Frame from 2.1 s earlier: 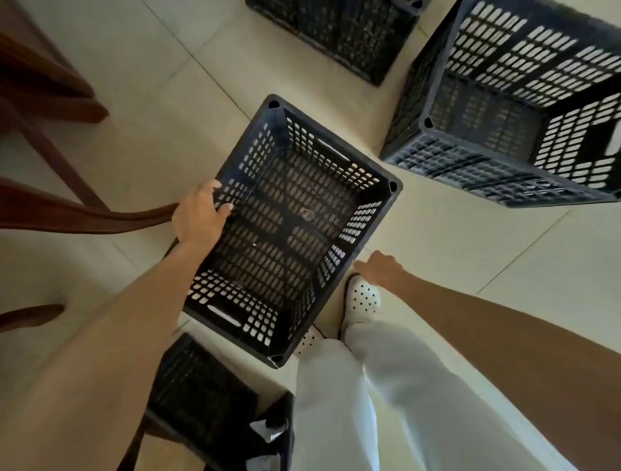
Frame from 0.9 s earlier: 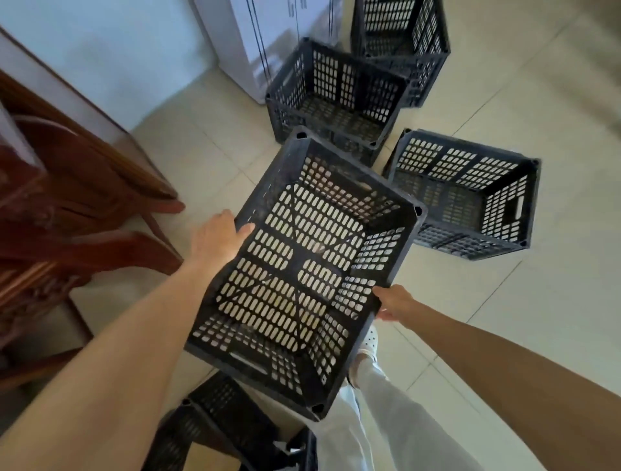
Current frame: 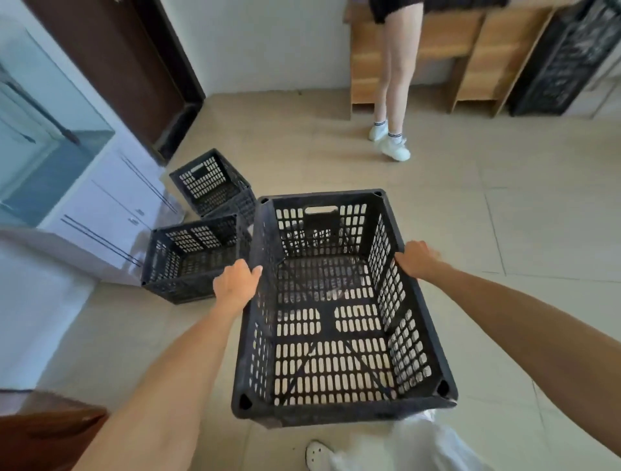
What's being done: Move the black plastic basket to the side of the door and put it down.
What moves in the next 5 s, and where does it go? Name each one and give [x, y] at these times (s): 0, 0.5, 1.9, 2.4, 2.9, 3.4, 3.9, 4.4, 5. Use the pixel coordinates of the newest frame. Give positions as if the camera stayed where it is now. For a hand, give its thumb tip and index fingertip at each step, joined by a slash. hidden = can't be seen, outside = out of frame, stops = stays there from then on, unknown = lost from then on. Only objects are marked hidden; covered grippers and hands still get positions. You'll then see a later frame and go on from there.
black plastic basket: [335, 309] [412, 210] [329, 45] [280, 25] [257, 4] outside [240, 13] [250, 41] [253, 67]
left hand: [259, 265]/[246, 275] [338, 177]/[326, 190] [280, 59]/[278, 69] [240, 35]/[238, 43] [225, 14]/[224, 21] [216, 19]/[217, 27] [223, 36]/[222, 40] [242, 63]/[242, 68] [248, 84]/[247, 87]
right hand: [399, 251]/[408, 258] [464, 172]/[472, 177] [343, 35]/[352, 32] [297, 12]/[302, 18] outside/[279, 1] outside [248, 5]/[250, 6] [253, 31]/[255, 34] [258, 55]/[259, 58]

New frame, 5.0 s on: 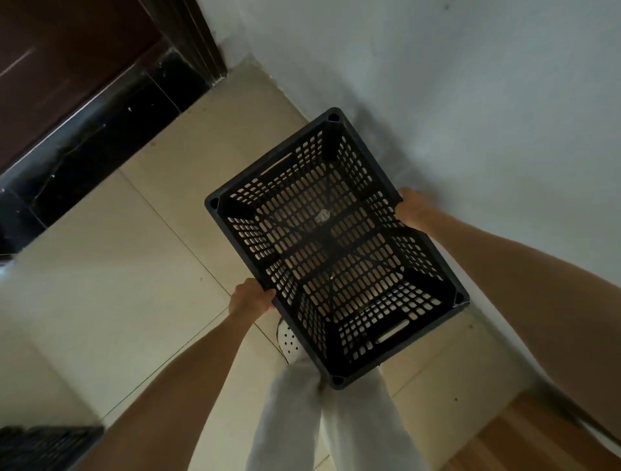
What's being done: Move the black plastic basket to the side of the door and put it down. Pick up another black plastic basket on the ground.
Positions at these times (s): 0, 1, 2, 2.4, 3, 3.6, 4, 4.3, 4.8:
left hand: [273, 293]/[263, 296] [264, 286]/[260, 281] unknown
right hand: [399, 205]/[395, 197] [365, 214]/[366, 195] unknown

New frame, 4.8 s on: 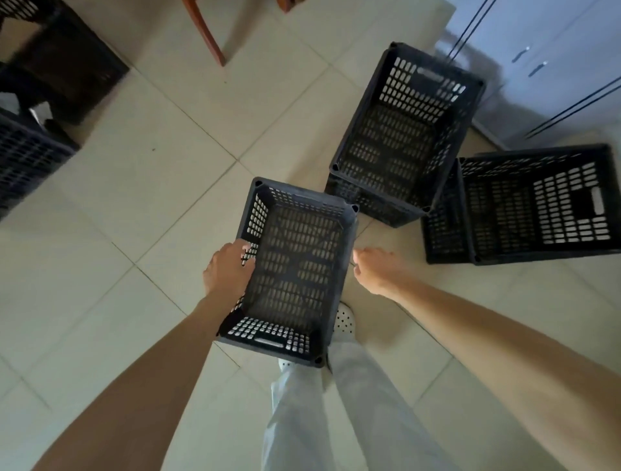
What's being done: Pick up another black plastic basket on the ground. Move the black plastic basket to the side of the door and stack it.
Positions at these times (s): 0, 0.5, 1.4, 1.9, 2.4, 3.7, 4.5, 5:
black plastic basket: [291, 272] [288, 270] [278, 270] [326, 262] [558, 313] outside outside outside
left hand: [250, 256]/[249, 245] [249, 263]/[233, 242] [205, 241]/[195, 236] [244, 194]/[232, 178] outside outside outside outside
right hand: [356, 261]/[356, 252] [342, 279]/[354, 277] [357, 286]/[355, 290] [487, 329]/[486, 326] outside outside outside outside

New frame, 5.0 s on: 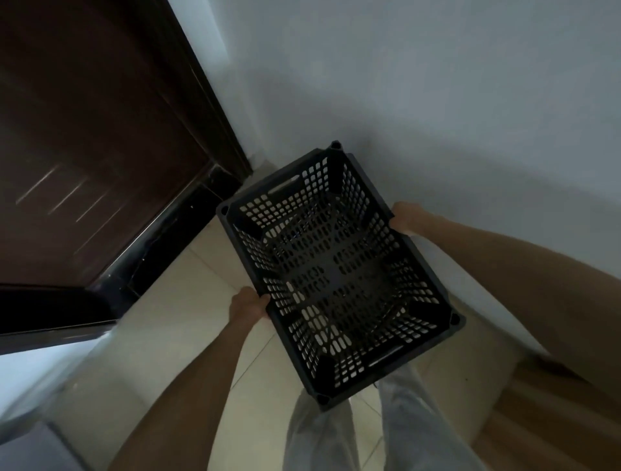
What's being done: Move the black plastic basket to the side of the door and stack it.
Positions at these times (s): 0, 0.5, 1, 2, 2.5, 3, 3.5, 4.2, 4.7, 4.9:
black plastic basket: [335, 275] [357, 261] [356, 255] [357, 259] [366, 259] [361, 255] [358, 253] stops
left hand: [269, 298]/[258, 305] [303, 301]/[297, 309] [303, 296]/[296, 303] [321, 305]/[314, 316] [411, 349]/[405, 320] [402, 352]/[408, 322] [406, 351]/[412, 318] [412, 350]/[405, 326] [367, 308]/[369, 294] [310, 252]/[312, 230]
right hand: [393, 220]/[397, 216] [391, 208]/[393, 204] [388, 204]/[391, 198] [417, 297]/[412, 279] [434, 333]/[413, 312] [423, 335]/[421, 327] [421, 327]/[418, 320] [415, 297]/[409, 292] [402, 294]/[395, 281] [372, 250]/[361, 232]

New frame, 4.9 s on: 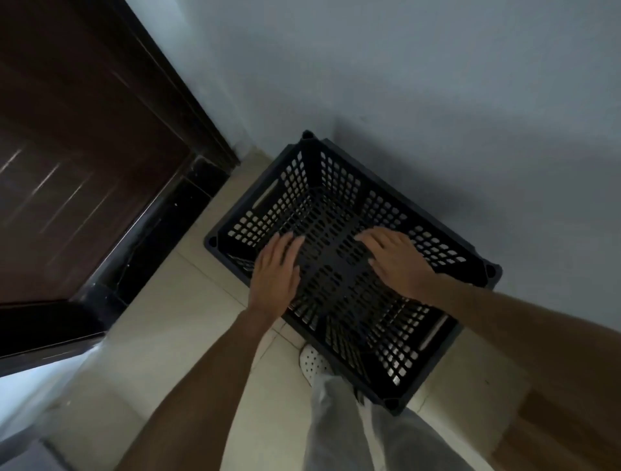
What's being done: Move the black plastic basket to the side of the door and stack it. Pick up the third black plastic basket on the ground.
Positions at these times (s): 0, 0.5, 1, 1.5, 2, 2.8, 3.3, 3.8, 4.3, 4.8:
black plastic basket: [349, 272] [338, 263] [345, 270] [339, 271] stops
left hand: [295, 266]/[297, 239] [253, 201]/[249, 182] [254, 202]/[256, 184] [228, 236]/[220, 209] [134, 403]/[135, 386] outside outside outside outside outside
right hand: [372, 260]/[358, 238] [275, 191]/[262, 158] [278, 199]/[260, 165] [267, 226]/[248, 203] [177, 356]/[177, 339] outside outside outside outside outside

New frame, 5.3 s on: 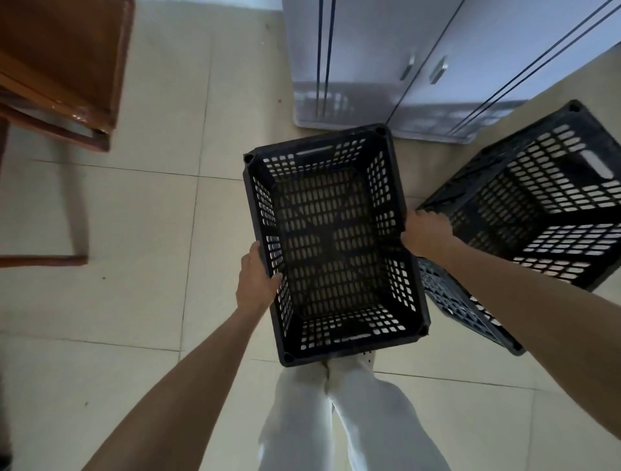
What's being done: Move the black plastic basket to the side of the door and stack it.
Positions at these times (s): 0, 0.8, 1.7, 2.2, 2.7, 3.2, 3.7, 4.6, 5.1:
black plastic basket: [335, 245] [327, 261] outside outside outside outside outside outside outside
left hand: [280, 277]/[260, 245] [233, 280]/[216, 277] unknown
right hand: [404, 230]/[411, 219] [423, 229]/[433, 221] unknown

